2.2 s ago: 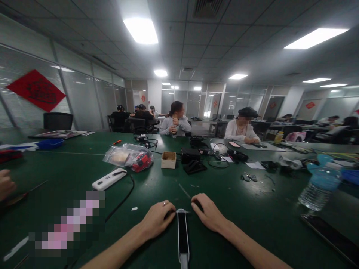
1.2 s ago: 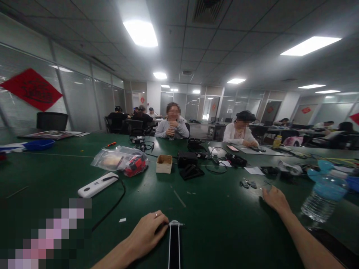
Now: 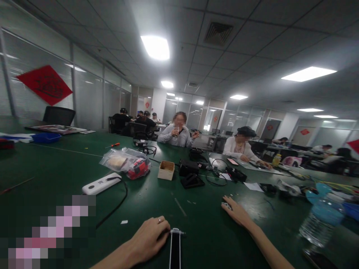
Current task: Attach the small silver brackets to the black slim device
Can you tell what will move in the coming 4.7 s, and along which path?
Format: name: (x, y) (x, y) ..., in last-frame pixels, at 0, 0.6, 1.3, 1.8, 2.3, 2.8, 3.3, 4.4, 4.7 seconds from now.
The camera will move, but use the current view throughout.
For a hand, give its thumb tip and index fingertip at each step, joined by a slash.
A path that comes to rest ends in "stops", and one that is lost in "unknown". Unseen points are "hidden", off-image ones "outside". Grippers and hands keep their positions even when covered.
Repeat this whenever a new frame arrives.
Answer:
black slim device with silver frame: (176, 253) (175, 256) (176, 257) (176, 258) (176, 259) (176, 262) (177, 259) stops
small silver bracket: (226, 207) (205, 231) stops
small silver bracket: (230, 208) (218, 229) stops
right hand: (223, 205)/(224, 197) (219, 207)/(216, 199) (225, 199)/(226, 194) (221, 217)/(214, 209) (220, 199)/(217, 194) (221, 210)/(219, 213) (189, 230)/(183, 229) (188, 228)/(185, 231) (186, 232)/(186, 233)

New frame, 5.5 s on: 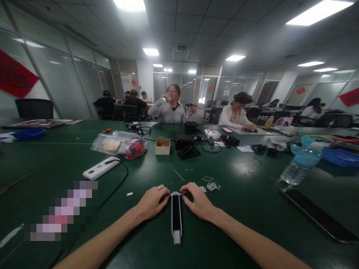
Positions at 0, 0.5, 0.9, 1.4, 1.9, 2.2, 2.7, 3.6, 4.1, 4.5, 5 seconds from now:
right hand: (185, 196)/(180, 193) (186, 193)/(182, 188) (213, 175)/(211, 176) (213, 177)/(210, 177) (210, 177)/(211, 179) (209, 174)/(210, 177) (204, 176)/(203, 178) (178, 201)/(173, 203) (184, 194)/(180, 194) (185, 196)/(182, 197) (185, 196)/(182, 197)

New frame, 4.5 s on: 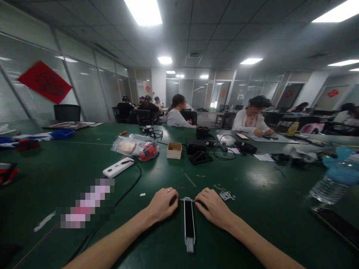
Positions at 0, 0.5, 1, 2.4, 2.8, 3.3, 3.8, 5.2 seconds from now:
left hand: (176, 200)/(177, 201) (177, 202)/(178, 202) (178, 203)/(178, 203) (181, 202)/(183, 201) (182, 202)/(183, 200) (183, 201)/(186, 197) (181, 203)/(182, 197) (181, 204)/(181, 200)
right hand: (197, 202)/(195, 203) (197, 202)/(195, 203) (197, 202)/(195, 203) (197, 201)/(194, 203) (197, 201)/(194, 202) (196, 201)/(194, 201) (221, 183)/(219, 184) (214, 183)/(214, 185)

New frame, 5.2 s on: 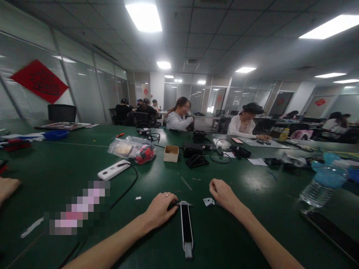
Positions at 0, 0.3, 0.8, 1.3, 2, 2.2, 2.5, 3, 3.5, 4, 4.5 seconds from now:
right hand: (210, 186)/(209, 188) (196, 199)/(194, 201) (195, 202)/(193, 204) (195, 204)/(192, 205) (195, 206)/(193, 204) (195, 206)/(193, 204) (194, 206)/(191, 205) (195, 207)/(193, 205) (194, 207)/(192, 206) (192, 206)/(190, 205) (196, 203)/(193, 197)

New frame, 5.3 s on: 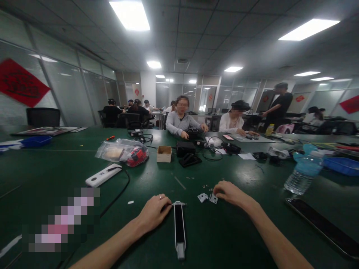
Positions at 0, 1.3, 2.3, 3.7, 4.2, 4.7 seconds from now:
left hand: (170, 205)/(171, 208) (175, 210)/(178, 209) (177, 214)/(178, 213) (168, 207)/(171, 205) stops
right hand: (216, 195)/(214, 195) (182, 207)/(179, 208) (180, 210)/(180, 211) (187, 206)/(184, 206) (186, 205)/(183, 206) (200, 190)/(197, 189)

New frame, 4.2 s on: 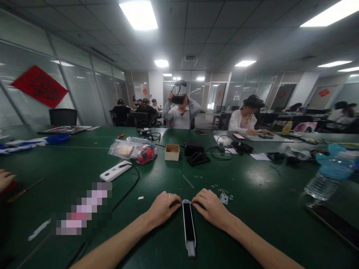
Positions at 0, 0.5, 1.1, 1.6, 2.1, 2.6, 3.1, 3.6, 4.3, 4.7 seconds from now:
black slim device with silver frame: (189, 224) (189, 223) (189, 223) (188, 223) (187, 223) (188, 222) (177, 223) (178, 222) (180, 224) (192, 224)
right hand: (195, 203)/(192, 203) (209, 189)/(206, 187) (228, 191)/(227, 193) (217, 185)/(217, 186) (198, 201)/(195, 202) (197, 200)/(193, 202) (195, 207)/(191, 210) (195, 207)/(194, 207) (195, 209)/(193, 208) (195, 204)/(193, 203)

